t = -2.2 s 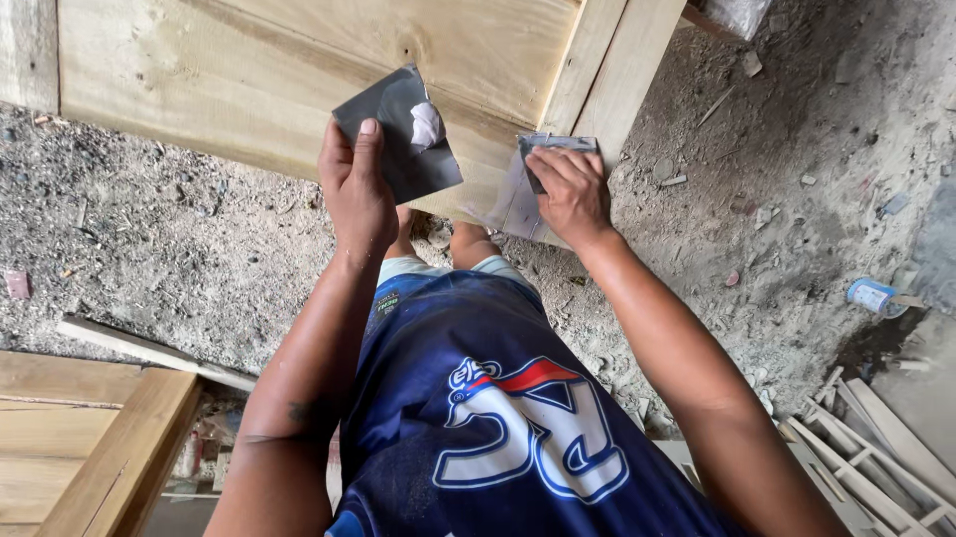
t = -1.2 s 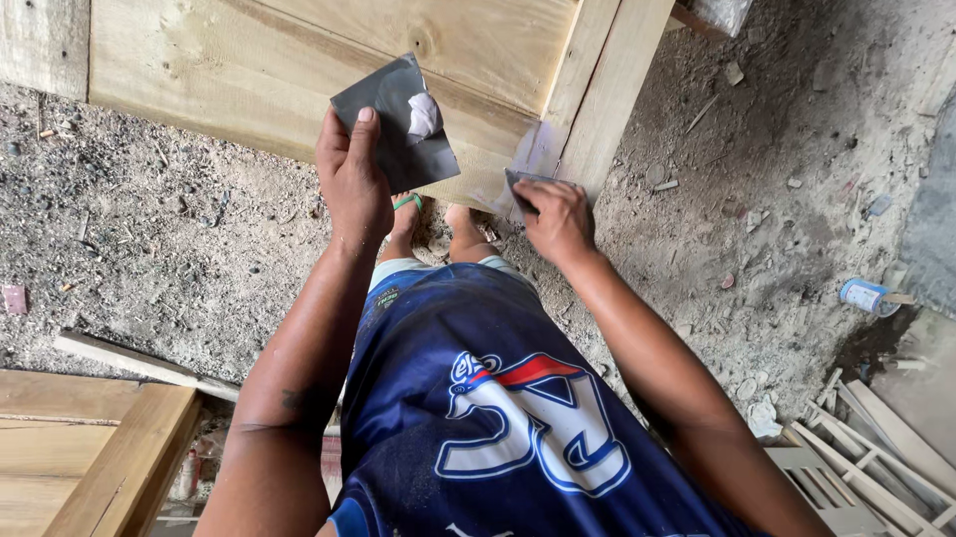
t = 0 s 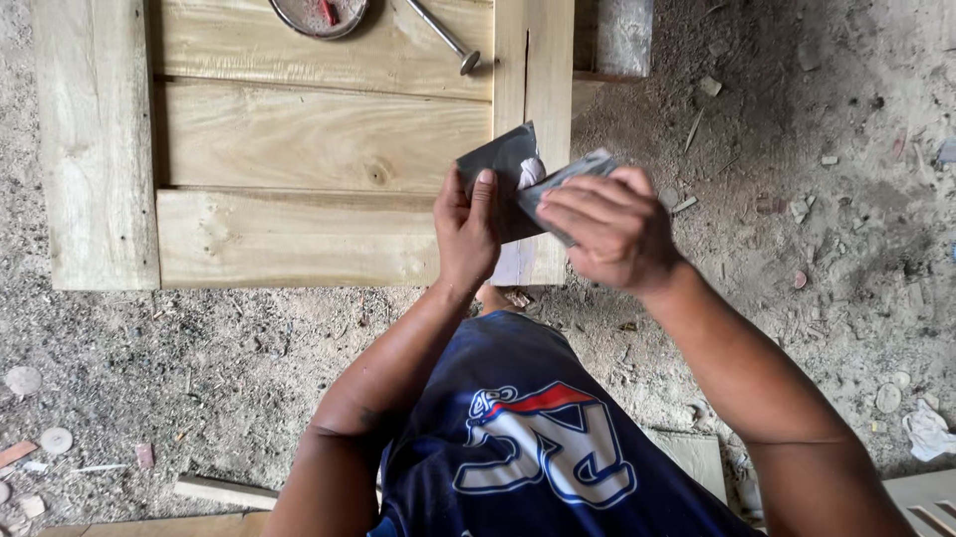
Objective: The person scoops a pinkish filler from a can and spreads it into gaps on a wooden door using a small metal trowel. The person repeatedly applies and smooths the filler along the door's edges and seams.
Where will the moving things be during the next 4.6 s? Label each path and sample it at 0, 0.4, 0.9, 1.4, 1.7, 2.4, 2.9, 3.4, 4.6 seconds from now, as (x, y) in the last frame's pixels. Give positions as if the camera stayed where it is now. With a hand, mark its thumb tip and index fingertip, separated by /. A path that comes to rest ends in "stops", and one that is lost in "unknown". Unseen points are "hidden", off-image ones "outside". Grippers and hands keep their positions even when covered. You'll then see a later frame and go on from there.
square metal scraper blade: (505, 182) (404, 173) (389, 236) (392, 231) (398, 233) (467, 188) (500, 178) (451, 164) (421, 233)
square metal scraper blade: (568, 192) (566, 112) (564, 40) (564, 57) outside (546, 150) (606, 198) (554, 150) (547, 6)
left hand: (486, 174)/(493, 170) (378, 166)/(375, 157) (367, 220)/(378, 204) (373, 220)/(388, 206) (373, 218)/(390, 208) (443, 187)/(447, 168) (471, 176)/(478, 159) (427, 161)/(426, 151) (399, 218)/(411, 201)
right hand: (573, 225)/(549, 211) (574, 106)/(549, 122) (571, 56)/(553, 67) (572, 84)/(559, 88) outside (548, 166)/(536, 145) (597, 197)/(576, 177) (573, 142)/(549, 155) (552, 17)/(548, 22)

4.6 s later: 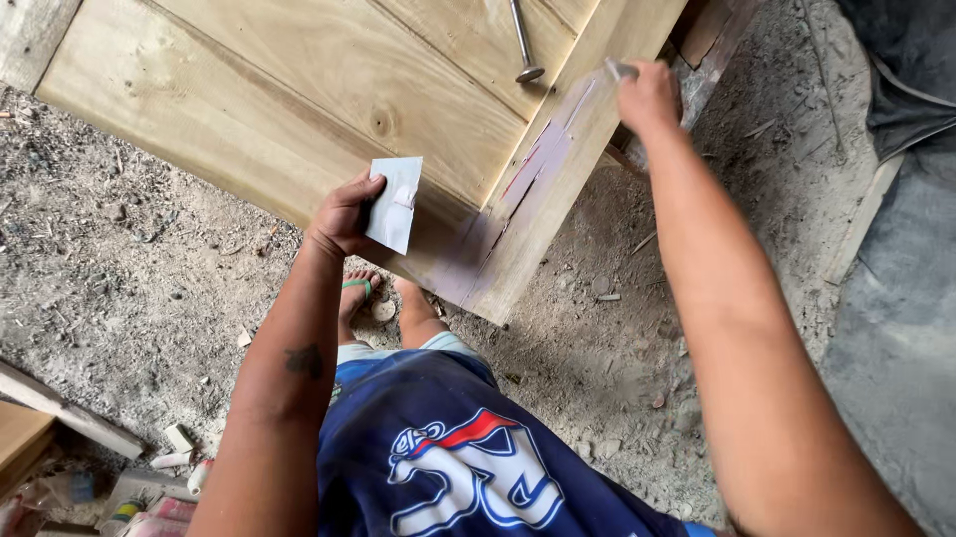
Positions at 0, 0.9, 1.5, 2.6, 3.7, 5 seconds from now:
square metal scraper blade: (393, 203) (431, 192) (492, 250) (554, 265) (399, 208) (348, 238)
square metal scraper blade: (621, 72) (509, 261) (565, 328) (625, 281) (505, 243) (476, 287)
left hand: (380, 177)/(400, 166) (404, 180)/(415, 168) (458, 238)/(473, 224) (539, 259)/(538, 238) (376, 197)/(391, 176) (333, 217)/(354, 197)
right hand: (620, 84)/(613, 86) (513, 271)/(502, 251) (561, 333)/(558, 311) (627, 295)/(610, 279) (514, 255)/(506, 235) (490, 293)/(474, 277)

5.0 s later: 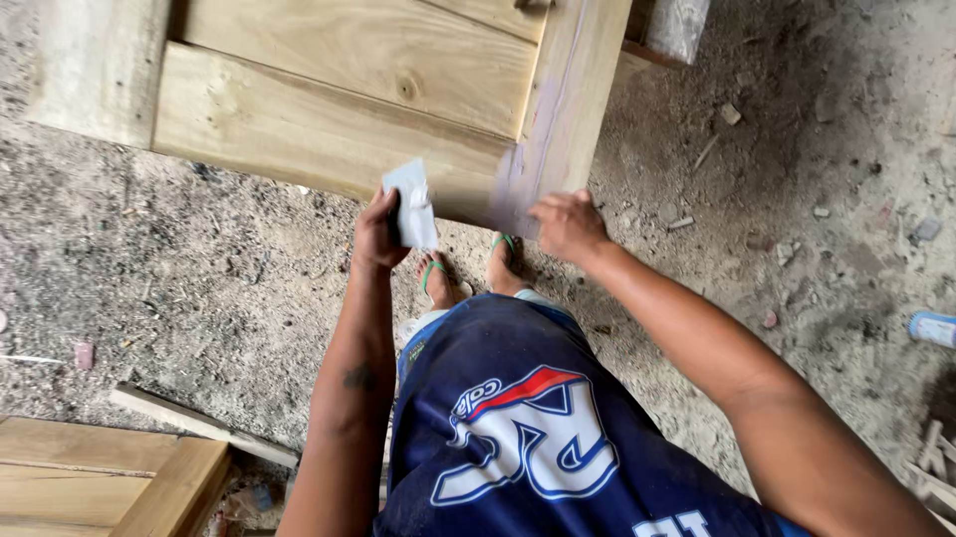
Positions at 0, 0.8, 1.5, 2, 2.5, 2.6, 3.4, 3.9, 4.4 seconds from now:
square metal scraper blade: (409, 206) (367, 290) (397, 276) (499, 238) (632, 183) (643, 180) (427, 129) (402, 149) (402, 149)
square metal scraper blade: (535, 219) (518, 219) (513, 204) (591, 225) (716, 194) (755, 186) (607, 43) outside outside
left hand: (391, 189)/(404, 169) (346, 282)/(351, 263) (375, 265)/(387, 240) (470, 245)/(470, 225) (612, 192)/(609, 176) (623, 188)/(620, 170) (408, 110)/(412, 100) (385, 126)/(402, 117) (379, 139)/(384, 119)
right hand: (550, 220)/(531, 211) (527, 230)/(515, 215) (503, 219)/(500, 212) (599, 236)/(584, 216) (719, 216)/(705, 200) (765, 197)/(750, 181) (608, 53)/(586, 48) outside/(569, 8) outside

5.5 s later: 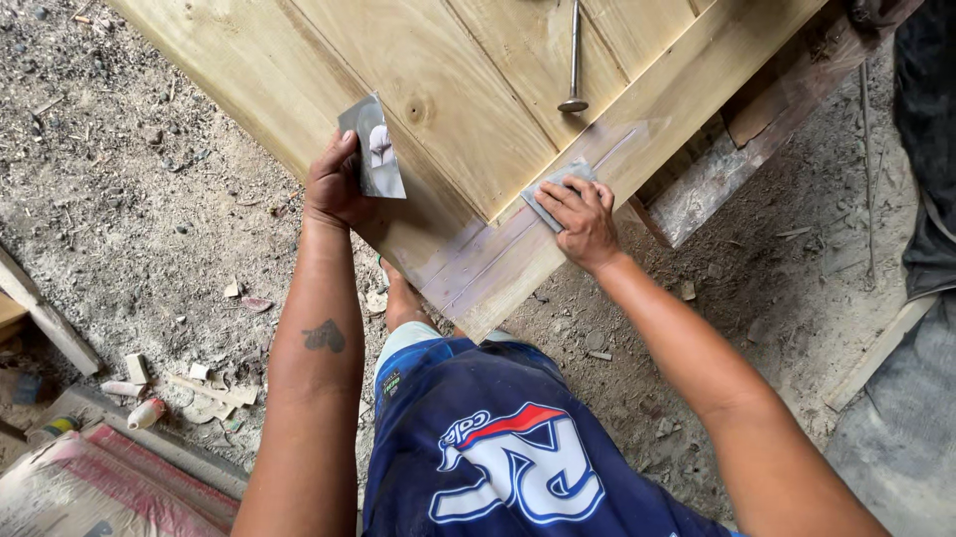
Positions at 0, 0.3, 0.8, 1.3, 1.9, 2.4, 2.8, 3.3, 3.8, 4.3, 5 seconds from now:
square metal scraper blade: (372, 148) (376, 142) (375, 140) (417, 164) (530, 218) (566, 218) (396, 179) (364, 185) (382, 172) (486, 216) (538, 334)
square metal scraper blade: (559, 195) (567, 204) (613, 125) (497, 258) (591, 256) (618, 276) (695, 102) (700, 57) (682, 58) (571, 254) (564, 361)
left hand: (349, 132)/(365, 110) (352, 126)/(372, 104) (351, 130)/(369, 109) (390, 151)/(395, 124) (500, 208)/(504, 186) (557, 202)/(556, 193) (378, 158)/(390, 134) (347, 163)/(362, 145) (363, 153)/(373, 132) (463, 229)/(458, 214) (511, 333)/(515, 287)
right hand: (561, 215)/(538, 194) (573, 226)/(543, 206) (610, 140)/(603, 129) (507, 262)/(489, 240) (601, 285)/(582, 252) (636, 291)/(604, 268) (707, 114)/(681, 104) (686, 76)/(671, 74) (691, 69)/(678, 58) (578, 270)/(570, 230) (572, 266)/(535, 265)

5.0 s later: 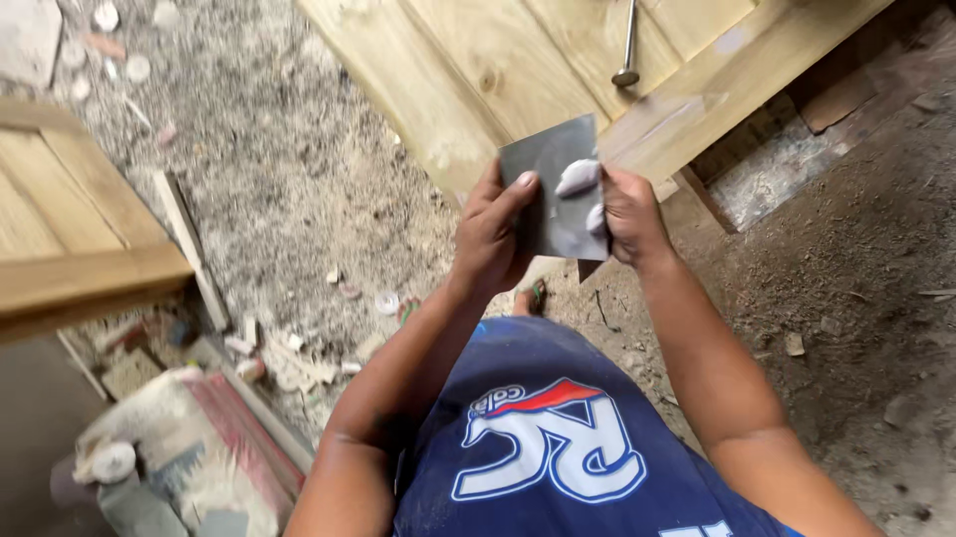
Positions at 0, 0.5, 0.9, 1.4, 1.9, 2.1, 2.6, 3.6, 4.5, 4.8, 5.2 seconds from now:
square metal scraper blade: (554, 189) (356, 162) (407, 78) outside outside outside outside outside outside outside outside
square metal scraper blade: (592, 264) (384, 215) (467, 273) (471, 264) (444, 230) (460, 238) (451, 227) (434, 235) outside outside outside
left hand: (528, 178)/(537, 146) (333, 162)/(352, 140) (367, 70)/(380, 41) outside outside outside outside outside outside outside outside
right hand: (599, 160)/(569, 171) (396, 236)/(379, 209) (464, 279)/(469, 265) (467, 258)/(479, 264) (436, 227)/(449, 231) (455, 234)/(463, 238) (458, 221)/(463, 222) (434, 248)/(454, 244) (298, 9)/outside outside outside

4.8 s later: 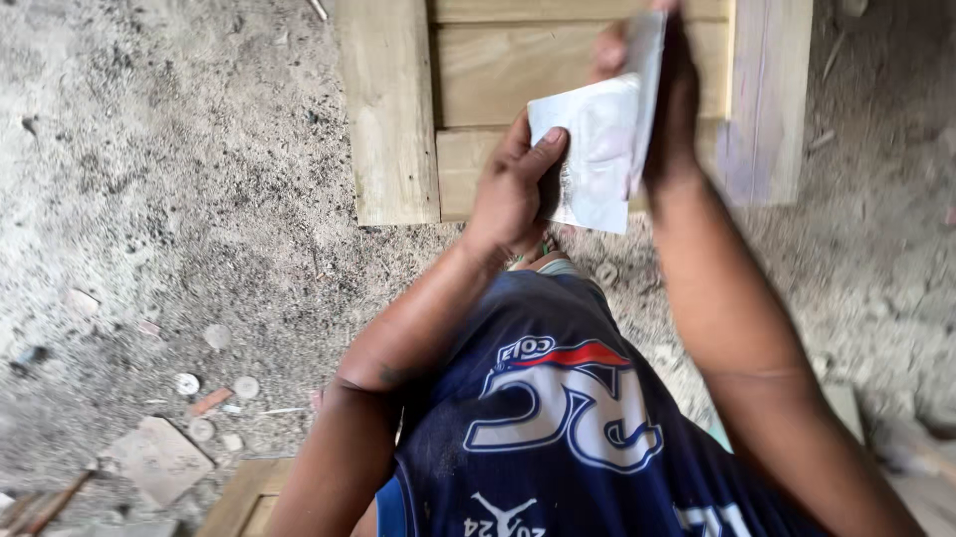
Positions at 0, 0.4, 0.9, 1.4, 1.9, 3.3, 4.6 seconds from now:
square metal scraper blade: (584, 154) (519, 142) (630, 159) (578, 294) (595, 275) (733, 120) (754, 100)
square metal scraper blade: (645, 97) (660, 76) (695, 148) (609, 155) (724, 152) (872, 55) (816, 111)
left hand: (549, 130)/(559, 104) (491, 137)/(487, 105) (619, 165)/(593, 141) (568, 310)/(552, 299) (575, 286)/(563, 275) (712, 133)/(695, 114) (767, 69)/(792, 54)
right hand: (673, 13)/(623, 43) (669, 74)/(651, 49) (737, 155)/(697, 167) (637, 164)/(609, 175) (746, 165)/(717, 176) (890, 74)/(892, 29) (832, 142)/(834, 127)

